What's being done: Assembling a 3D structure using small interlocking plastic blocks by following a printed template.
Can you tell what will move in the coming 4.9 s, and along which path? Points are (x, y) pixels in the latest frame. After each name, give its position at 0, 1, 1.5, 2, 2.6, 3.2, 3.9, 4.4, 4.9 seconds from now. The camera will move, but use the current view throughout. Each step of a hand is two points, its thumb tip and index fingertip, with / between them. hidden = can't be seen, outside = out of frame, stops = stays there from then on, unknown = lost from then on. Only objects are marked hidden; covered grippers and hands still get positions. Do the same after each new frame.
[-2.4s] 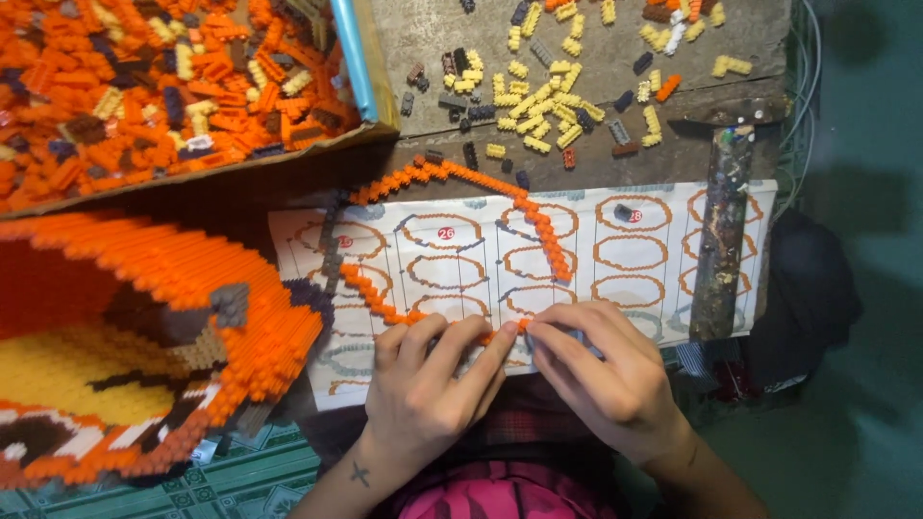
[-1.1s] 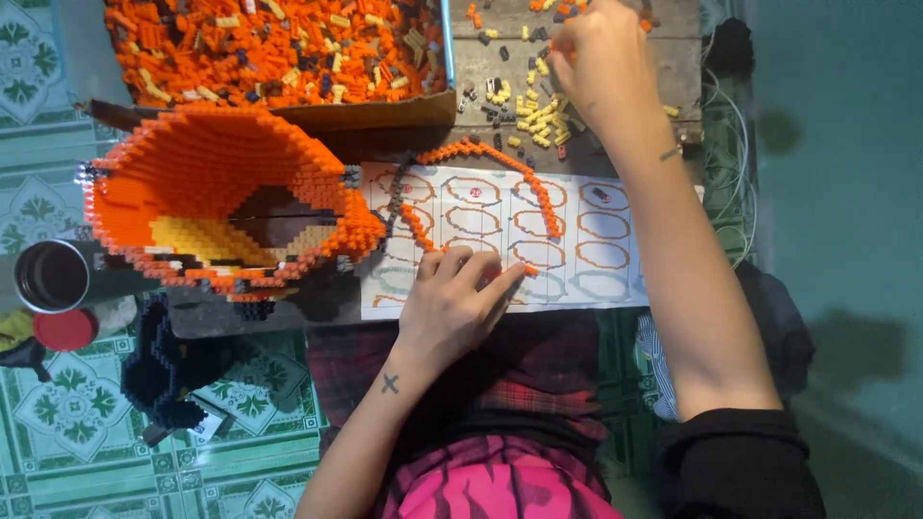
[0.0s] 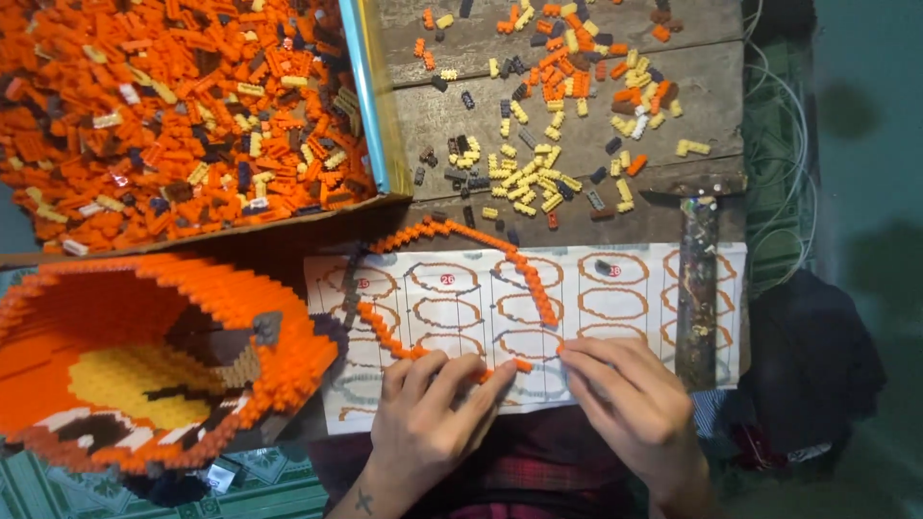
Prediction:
ring of orange and gray blocks: (451, 298) (448, 292) (445, 294) (446, 307) (453, 311) (444, 327) stops
small orange block: (562, 346) (524, 362) (520, 370) (518, 377) stops
left hand: (511, 383)/(512, 366) (502, 378)/(512, 362) (502, 381)/(506, 374) (500, 406)/(503, 392) (490, 424)/(497, 408) (307, 466)/(297, 461) (14, 98)/(19, 108) outside outside
right hand: (563, 367)/(565, 354) (533, 367)/(536, 365) (531, 374)/(533, 373) (527, 386)/(527, 379) (529, 383)/(529, 375) (527, 379)/(526, 372) stops

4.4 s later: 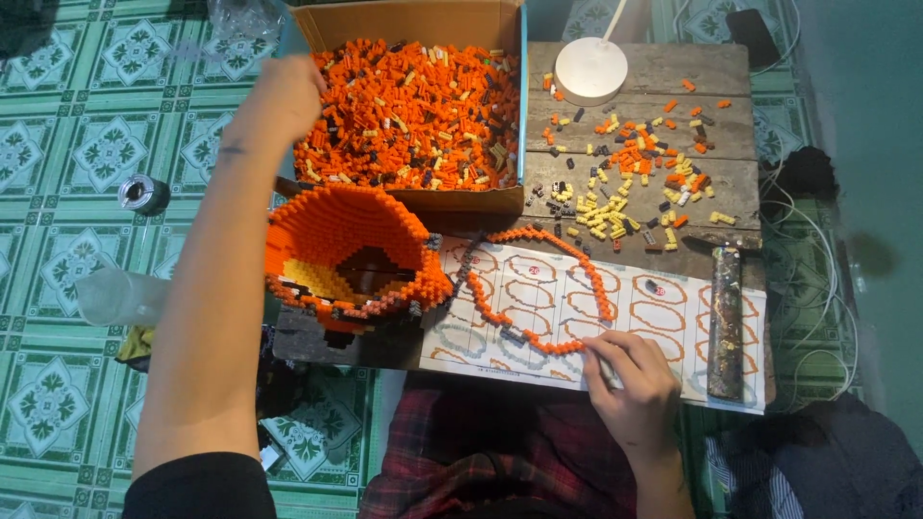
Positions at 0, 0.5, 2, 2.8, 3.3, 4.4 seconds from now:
left hand: (304, 102)/(318, 93) (285, 113)/(309, 100) (300, 51)/(285, 74) (296, 94)/(323, 114) (299, 137)/(280, 140) (312, 107)/(304, 112)

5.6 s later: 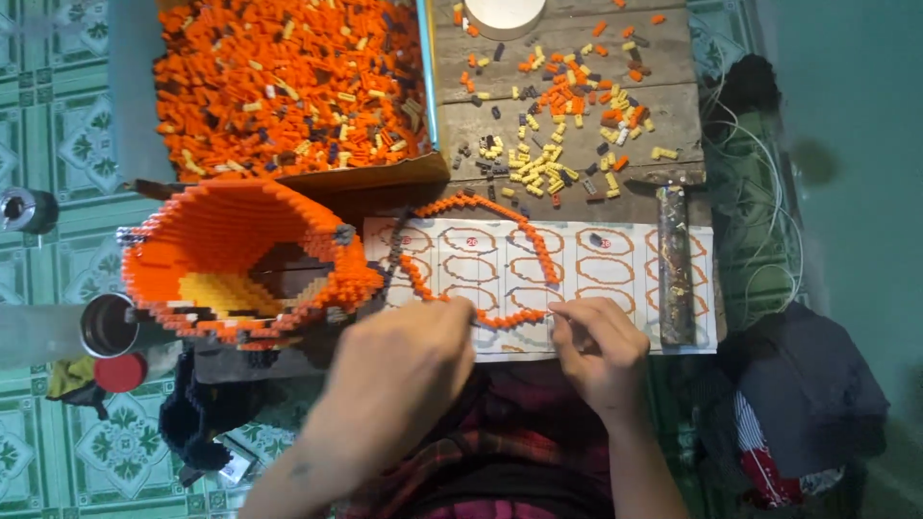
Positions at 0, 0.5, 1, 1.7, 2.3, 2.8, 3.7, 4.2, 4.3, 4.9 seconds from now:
left hand: (458, 331)/(449, 334) (532, 334)/(534, 327) (535, 334)/(545, 328) (535, 284)/(529, 267) (496, 305)/(481, 293) (496, 343)/(493, 317) (491, 330)/(487, 310) (490, 328)/(488, 311) (488, 328)/(487, 312) (499, 332)/(488, 322)
right hand: (554, 320)/(551, 310) (541, 328)/(537, 316) (560, 310)/(552, 290) (563, 278)/(565, 264) (544, 296)/(550, 280) (515, 329)/(519, 317) (504, 329)/(509, 319) (503, 326)/(506, 312) (504, 325)/(506, 312) (505, 320)/(497, 309)

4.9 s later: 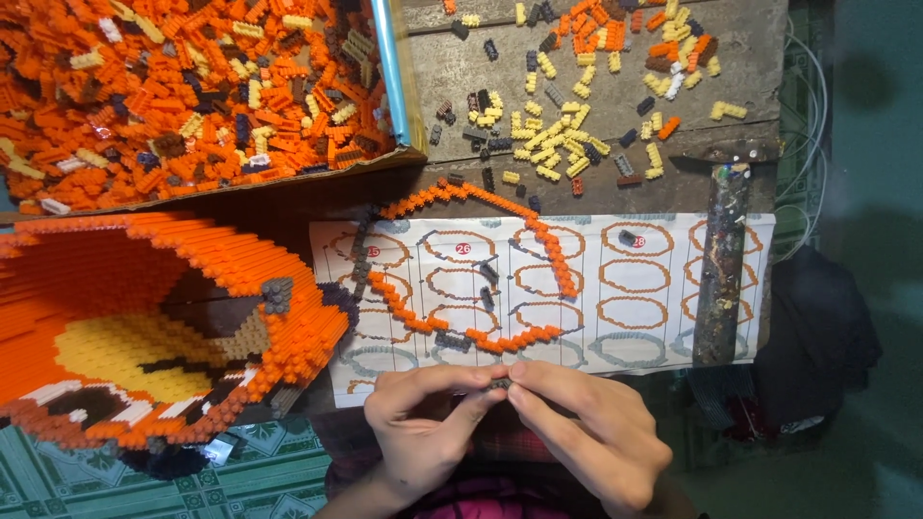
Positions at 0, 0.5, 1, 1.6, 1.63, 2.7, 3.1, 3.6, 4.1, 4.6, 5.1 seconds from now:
small gray block: (500, 383) (501, 390) (509, 388) (570, 335) (571, 334) (583, 308) (596, 309) (596, 308) (604, 308) (583, 316) hidden
small dark gray block: (486, 298) (486, 298) (486, 298) (483, 281) (482, 280) hidden hidden hidden (591, 311) hidden hidden
left hand: (505, 389)/(491, 382) (506, 398)/(493, 389) (512, 401)/(500, 387) (477, 318)/(498, 275) (472, 318)/(493, 277) (490, 292)/(492, 264) (592, 344)/(589, 321) (593, 334)/(584, 316) (587, 337)/(585, 321) (558, 348)/(554, 334) (538, 336)/(536, 327)
right hand: (519, 408)/(507, 387) (524, 432)/(510, 395) (523, 413)/(519, 390) (579, 351)/(582, 348) (579, 347)/(583, 345) (595, 318)/(597, 305) (605, 325)/(606, 312) (608, 330)/(608, 311) (615, 325)/(616, 302) (607, 338)/(592, 309) (565, 337)/(590, 314)

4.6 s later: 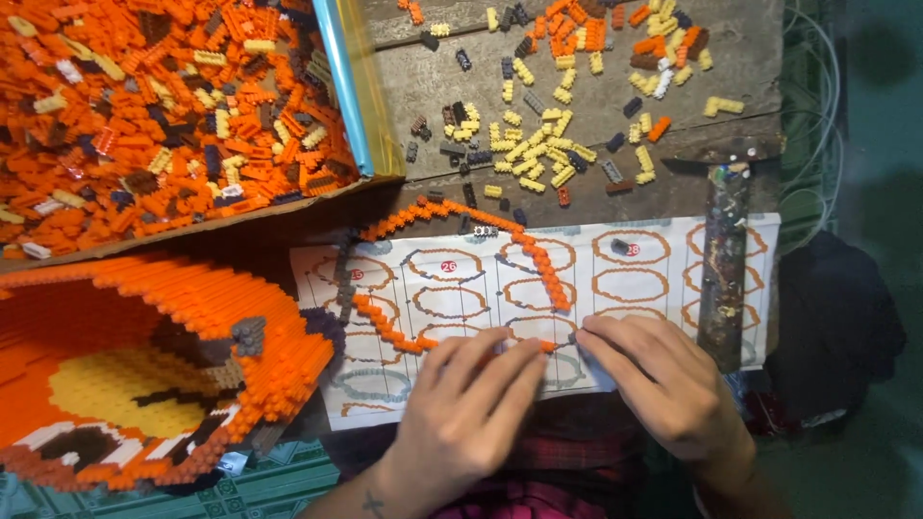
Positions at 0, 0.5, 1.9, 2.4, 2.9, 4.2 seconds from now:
ring of orange and gray blocks: (453, 281) (453, 281) (453, 279) (453, 279) (454, 280) (434, 278)
small gray block: (573, 337) hidden (554, 353) (553, 354) (552, 353) hidden
left hand: (546, 375)/(542, 359) (526, 361)/(525, 351) (529, 358)/(536, 343) (528, 357)/(536, 343) (523, 359)/(535, 347) (519, 357)/(531, 347)
right hand: (598, 361)/(582, 330) (558, 356)/(581, 333) (545, 364)/(563, 346) (545, 364)/(561, 348) (546, 371)/(560, 353) (494, 249)/(483, 234)

